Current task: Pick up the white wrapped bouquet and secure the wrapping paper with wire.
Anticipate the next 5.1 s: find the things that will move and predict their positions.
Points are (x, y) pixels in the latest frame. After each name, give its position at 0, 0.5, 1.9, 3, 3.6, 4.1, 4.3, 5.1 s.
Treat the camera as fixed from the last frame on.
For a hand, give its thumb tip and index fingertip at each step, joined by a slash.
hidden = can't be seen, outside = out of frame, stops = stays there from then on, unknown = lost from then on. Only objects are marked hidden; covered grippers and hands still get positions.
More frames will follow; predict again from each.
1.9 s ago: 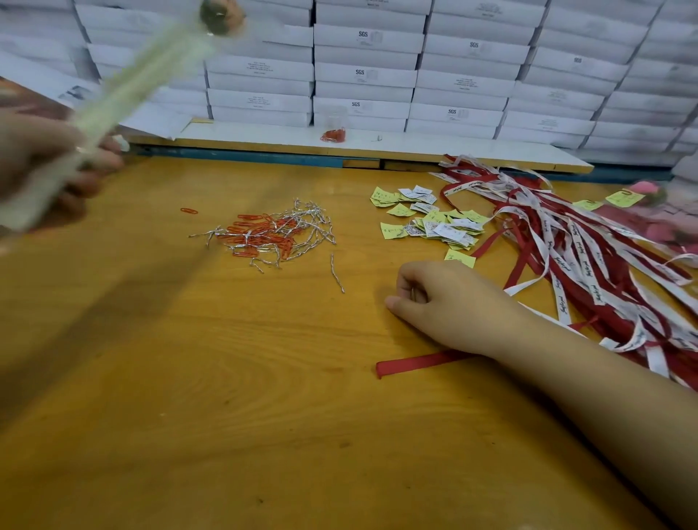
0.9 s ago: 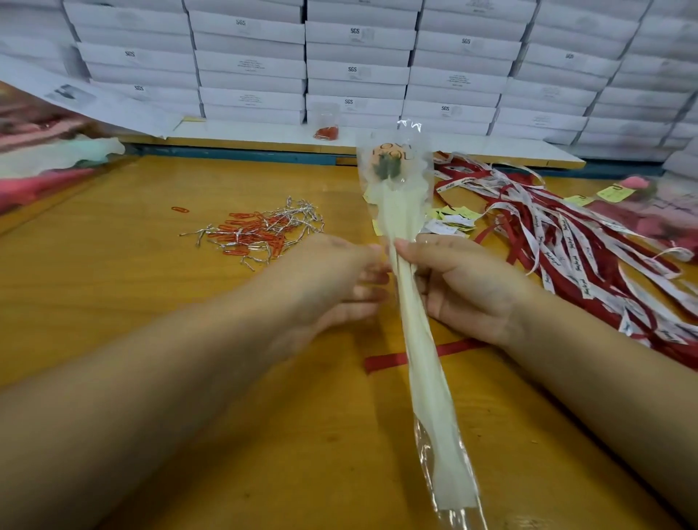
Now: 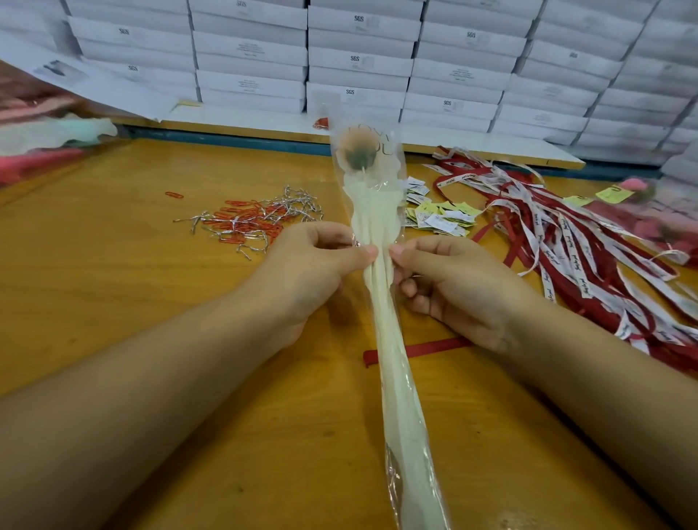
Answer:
left hand: (376, 251)/(373, 249) (385, 266)/(378, 270) (378, 273)/(380, 278) (379, 261)/(390, 266) (371, 264)/(378, 270) (365, 264)/(382, 279) (367, 261)/(391, 265) (373, 269)/(399, 282)
right hand: (382, 249)/(378, 268) (380, 272)/(372, 276) (378, 274)/(380, 275) (379, 255)/(377, 257) (377, 259)/(378, 267) (373, 263)/(380, 272) (374, 262)/(379, 273) (399, 260)/(391, 277)

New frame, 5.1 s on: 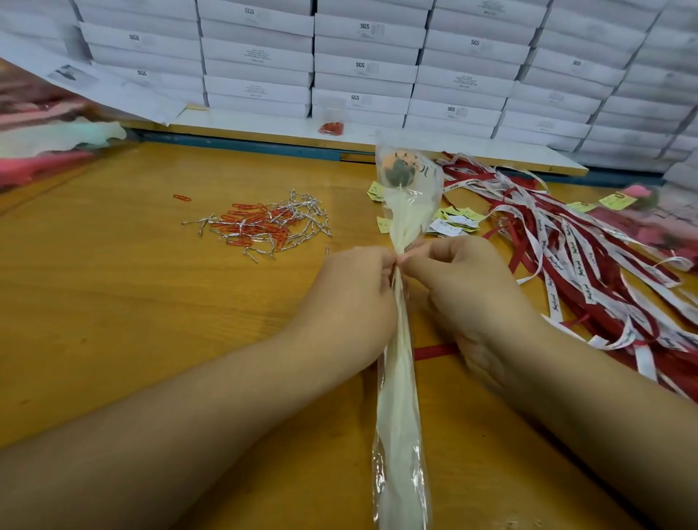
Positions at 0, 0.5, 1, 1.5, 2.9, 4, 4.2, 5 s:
white wrapped rose bouquet: (399, 295) (396, 297) (395, 297) (397, 298) (410, 293) (421, 291) (423, 290) (415, 295)
silver twist wire: hidden (334, 276) (339, 250) (403, 253) (398, 258) (407, 263) (409, 260) (390, 255)
left hand: (379, 271)/(404, 285) (341, 239)/(305, 250) (329, 233)/(321, 246) (386, 247)/(385, 243) (394, 257)/(393, 279) (399, 270)/(418, 267) (399, 267)/(417, 273) (383, 261)/(393, 271)
right hand: (404, 263)/(396, 280) (393, 258)/(391, 270) (389, 265)/(389, 279) (386, 262)/(381, 275) (396, 249)/(387, 262) (388, 277)/(386, 273) (387, 276)/(386, 278) (382, 266)/(375, 248)

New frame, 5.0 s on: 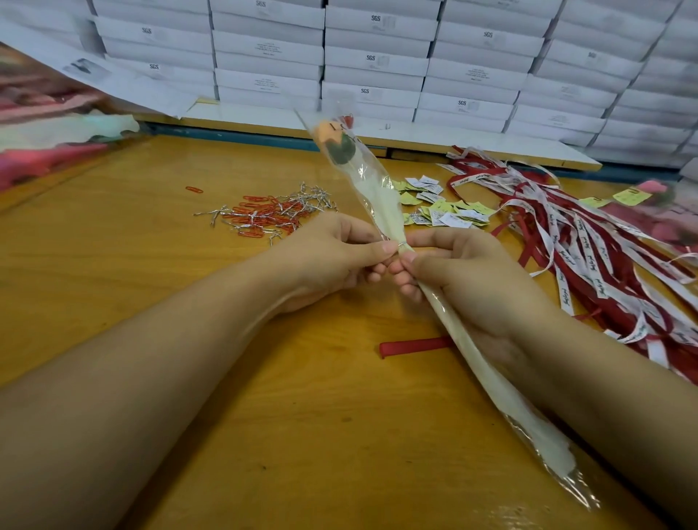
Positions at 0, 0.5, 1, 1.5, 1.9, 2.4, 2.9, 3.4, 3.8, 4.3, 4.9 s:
white wrapped rose bouquet: (425, 286) (428, 276) (429, 276) (431, 274) (431, 274) (429, 276) (424, 275) (438, 273) (452, 270) (446, 275) (443, 275)
silver twist wire: (401, 246) (394, 232) (402, 232) (404, 246) (407, 243) (398, 251) (397, 249) (407, 242) (426, 225) (418, 227) (416, 232)
left hand: (394, 252)/(404, 262) (390, 245)/(405, 242) (396, 244)/(406, 248) (397, 246)/(406, 255) (401, 244)/(409, 257) (396, 246)/(401, 258) (370, 241)/(387, 233) (388, 257)/(400, 234) (413, 224)/(405, 228) (409, 224)/(407, 209) (409, 230)/(398, 225)
right hand: (393, 257)/(387, 239) (395, 246)/(381, 218) (401, 241)/(381, 215) (406, 238)/(389, 237) (406, 240)/(389, 240) (405, 244)/(389, 236) (403, 243)/(395, 240) (413, 235)/(398, 229) (425, 222)/(408, 217) (417, 236)/(395, 229) (413, 232)/(400, 230)

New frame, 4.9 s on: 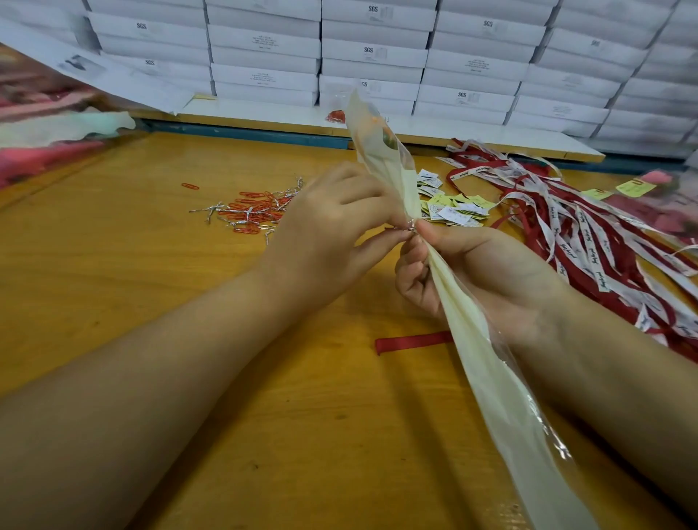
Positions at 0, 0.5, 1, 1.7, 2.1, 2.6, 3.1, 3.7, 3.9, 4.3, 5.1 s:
white wrapped rose bouquet: (440, 271) (438, 269) (419, 270) (431, 265) (427, 266) (425, 268) (422, 268) (421, 267) (418, 266) (418, 266) (412, 266)
silver twist wire: (412, 227) (412, 227) (398, 233) (401, 226) (407, 221) (401, 227) (404, 225) (404, 221) (403, 222) (400, 226) (409, 225)
left hand: (404, 225)/(394, 220) (401, 224)/(396, 228) (402, 238)/(415, 239) (394, 215)/(387, 212) (401, 213)/(407, 224) (381, 215)/(395, 229) (399, 226)/(388, 226) (398, 221)/(404, 228) (399, 229)/(414, 233) (412, 235)/(418, 226) (399, 235)/(426, 250)
right hand: (409, 227)/(396, 225) (406, 223)/(389, 221) (401, 233)/(394, 219) (412, 215)/(392, 208) (411, 220)/(389, 207) (409, 224)/(393, 213) (407, 221)/(385, 210) (406, 224)/(385, 214) (409, 225)/(394, 209) (408, 221)/(392, 212) (407, 223)/(404, 221)

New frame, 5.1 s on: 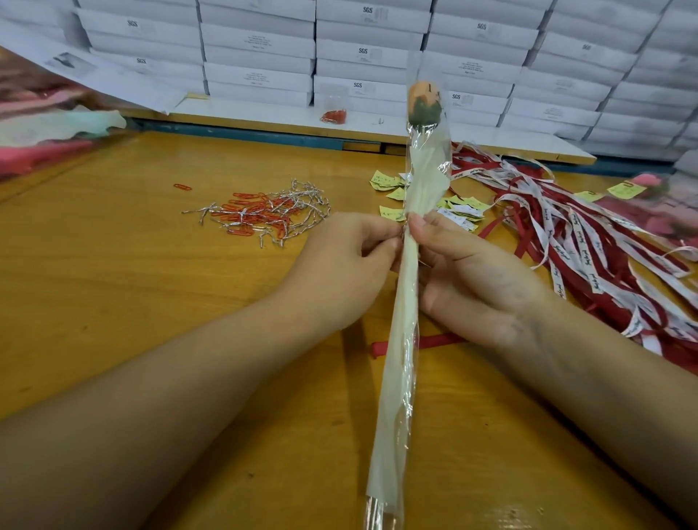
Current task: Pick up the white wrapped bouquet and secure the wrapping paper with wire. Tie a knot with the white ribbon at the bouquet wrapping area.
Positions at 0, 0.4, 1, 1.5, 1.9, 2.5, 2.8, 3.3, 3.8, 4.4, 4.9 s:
white wrapped rose bouquet: (409, 269) (407, 282) (410, 292) (401, 293) (403, 304) (390, 298) (406, 291) (407, 289) (417, 304) (361, 314) (361, 314)
silver twist wire: (406, 227) hidden hidden hidden (394, 269) (385, 264) (400, 259) (403, 258) (415, 276) (361, 288) (361, 288)
white printed ribbon: hidden hidden hidden hidden (540, 341) (516, 332) (492, 307) (460, 302) (404, 324) (387, 298) (387, 269)
left hand: (396, 237)/(423, 252) (420, 255)/(432, 278) (424, 273)/(431, 300) (407, 257)/(409, 263) (401, 263)/(405, 263) (394, 258)/(401, 252) (408, 249)/(413, 243) (413, 252)/(421, 241) (422, 270)/(428, 264) (362, 290)/(349, 295) (340, 209)/(374, 205)
right hand: (404, 225)/(401, 223) (397, 240)/(398, 240) (397, 252)/(404, 252) (381, 268)/(389, 272) (492, 253)/(467, 240) (520, 255)/(524, 258) (507, 220)/(497, 216) (464, 210)/(464, 218) (415, 255)/(415, 268) (429, 273)/(434, 289) (499, 193)/(466, 177)

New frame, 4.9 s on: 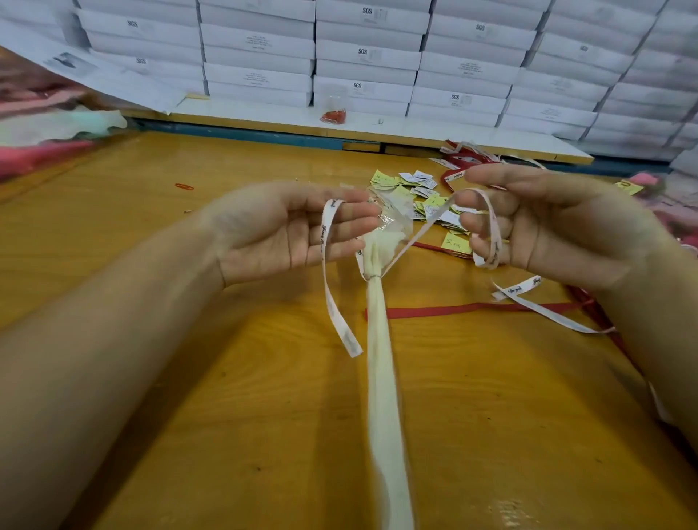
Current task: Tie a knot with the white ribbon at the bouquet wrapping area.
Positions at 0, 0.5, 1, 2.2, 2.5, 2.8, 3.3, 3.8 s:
white printed ribbon: (390, 266) (381, 281) (375, 288) (379, 287) (386, 280) (389, 278) (388, 270) (390, 262)
left hand: (343, 207)/(377, 203) (333, 169)/(351, 199) (270, 222)/(262, 217) (353, 277)/(349, 273) (373, 259)/(366, 272) (357, 273)/(354, 260) (334, 247)/(354, 255) (364, 228)/(382, 234)
right hand: (499, 192)/(467, 175) (506, 212)/(475, 200) (436, 267)/(434, 268) (386, 286)/(395, 290) (387, 273)/(391, 266) (402, 273)/(402, 261) (425, 263)/(413, 264) (422, 253)/(402, 248)

